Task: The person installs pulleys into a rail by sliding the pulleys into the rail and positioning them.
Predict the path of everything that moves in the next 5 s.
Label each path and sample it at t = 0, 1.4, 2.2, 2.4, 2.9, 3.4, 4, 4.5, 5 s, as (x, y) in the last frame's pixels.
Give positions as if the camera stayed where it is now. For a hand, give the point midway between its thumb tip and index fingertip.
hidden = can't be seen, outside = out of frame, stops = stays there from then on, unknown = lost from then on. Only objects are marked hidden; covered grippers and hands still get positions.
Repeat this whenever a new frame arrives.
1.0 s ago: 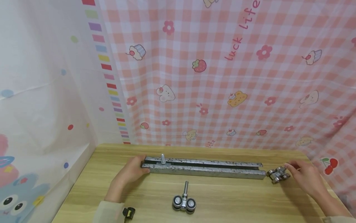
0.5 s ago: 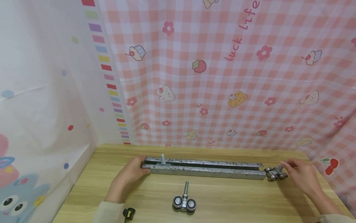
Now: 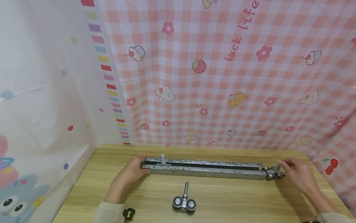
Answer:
silver four-wheel pulley with bolt: (274, 173) (265, 169) (260, 167) (258, 167) (255, 167) (250, 166) (244, 166) (240, 165) (234, 165)
right hand: (274, 159) (264, 159) (257, 159) (255, 160) (253, 160) (248, 159) (242, 159) (237, 159) (232, 159)

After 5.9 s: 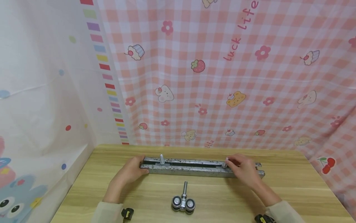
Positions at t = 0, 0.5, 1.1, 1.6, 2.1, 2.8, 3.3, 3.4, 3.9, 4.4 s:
silver four-wheel pulley with bolt: (225, 164) (220, 164) (217, 164) (214, 163) (211, 164) (207, 163) (204, 164) (203, 164) (201, 163) (200, 163)
right hand: (223, 158) (218, 158) (215, 158) (212, 158) (209, 157) (205, 157) (202, 157) (201, 157) (199, 157) (197, 157)

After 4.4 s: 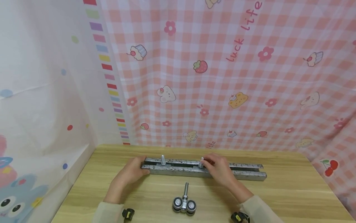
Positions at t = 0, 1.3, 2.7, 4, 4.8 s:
silver four-wheel pulley with bolt: (185, 203) (185, 203) (185, 202) (183, 207) (184, 211)
right hand: (199, 158) (202, 161) (185, 182) (182, 182) (183, 189)

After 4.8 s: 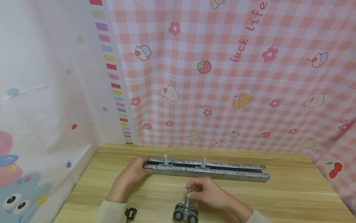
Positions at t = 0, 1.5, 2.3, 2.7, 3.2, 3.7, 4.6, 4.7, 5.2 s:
silver four-wheel pulley with bolt: (186, 211) (191, 215) (201, 212) (206, 211) (213, 207) (222, 204) (235, 200) (236, 200) (244, 198)
right hand: (185, 189) (190, 206) (199, 203) (205, 201) (212, 197) (220, 194) (235, 190) (236, 189) (244, 188)

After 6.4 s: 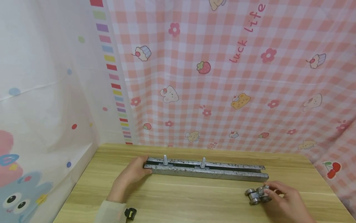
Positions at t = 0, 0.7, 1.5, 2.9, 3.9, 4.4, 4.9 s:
silver four-wheel pulley with bolt: (258, 195) (268, 193) (278, 190) (283, 178) (276, 176) (274, 175) (272, 175)
right hand: (260, 184) (269, 181) (279, 179) (284, 166) (276, 163) (274, 163) (271, 162)

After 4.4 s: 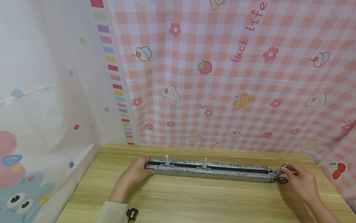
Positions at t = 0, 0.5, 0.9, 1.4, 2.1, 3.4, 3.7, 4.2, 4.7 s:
silver four-wheel pulley with bolt: (278, 176) (275, 175) (273, 174) (270, 172) (266, 170) (259, 170) (258, 169) (254, 169) (251, 169)
right hand: (277, 163) (274, 163) (272, 162) (269, 162) (264, 162) (258, 162) (256, 162) (253, 162) (249, 161)

